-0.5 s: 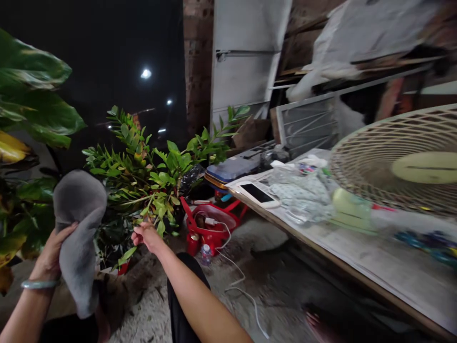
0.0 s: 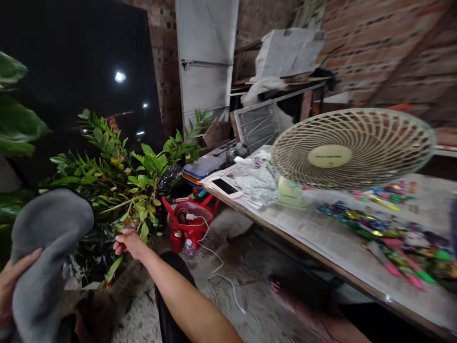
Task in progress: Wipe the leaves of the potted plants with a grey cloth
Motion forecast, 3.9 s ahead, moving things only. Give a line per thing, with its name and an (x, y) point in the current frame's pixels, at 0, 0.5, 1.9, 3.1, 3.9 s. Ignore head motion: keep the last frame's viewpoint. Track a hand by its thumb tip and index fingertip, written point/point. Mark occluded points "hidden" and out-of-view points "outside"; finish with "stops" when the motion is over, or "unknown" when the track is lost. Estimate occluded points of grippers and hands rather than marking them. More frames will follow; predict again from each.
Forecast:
grey cloth: hidden (61, 278) (84, 316) (104, 274) (121, 311)

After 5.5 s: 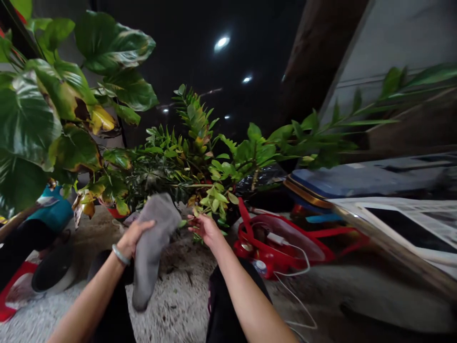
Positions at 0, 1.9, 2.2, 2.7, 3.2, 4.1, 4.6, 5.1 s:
grey cloth: (154, 242) (129, 206) (153, 240) (152, 219) (147, 215) (154, 214) (153, 217) (165, 251)
left hand: (159, 220)/(159, 219) (121, 194)/(124, 191) (160, 221)/(160, 219) (155, 206)/(155, 204) (147, 202)/(147, 201) (156, 196)/(157, 193) (155, 201)/(156, 198) (164, 230)/(165, 224)

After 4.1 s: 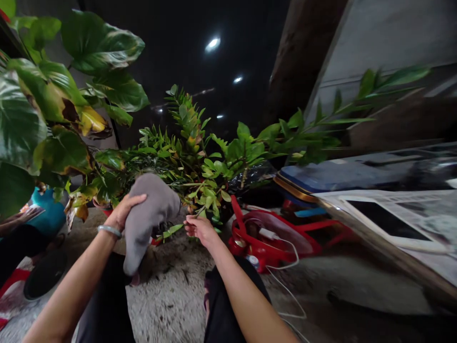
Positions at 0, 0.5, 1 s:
grey cloth: (146, 215) (145, 219) (158, 253)
left hand: (147, 198)/(149, 194) (147, 202)/(149, 199) (156, 232)/(158, 225)

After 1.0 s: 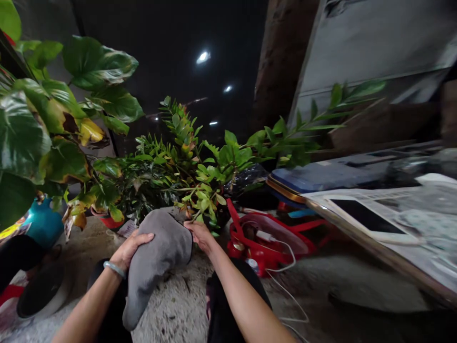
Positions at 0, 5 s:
grey cloth: (156, 257) (150, 239)
left hand: (154, 236)/(155, 230) (144, 236)/(147, 224)
right hand: (181, 224)/(184, 224) (148, 225)/(149, 227)

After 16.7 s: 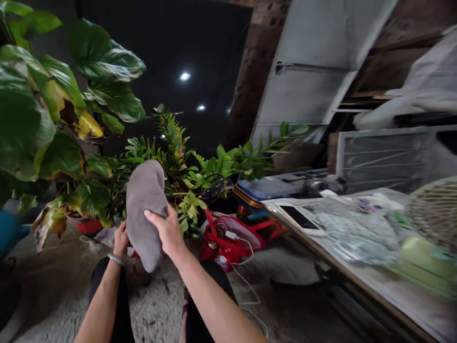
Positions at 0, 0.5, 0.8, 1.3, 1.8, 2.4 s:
grey cloth: (146, 212) (153, 215) (153, 295) (163, 308) (283, 261) (248, 265)
right hand: (146, 214)/(148, 209) (151, 216)/(154, 207) (149, 259)/(148, 256) (161, 268)/(161, 264) (311, 245)/(295, 238) (253, 247)/(246, 243)

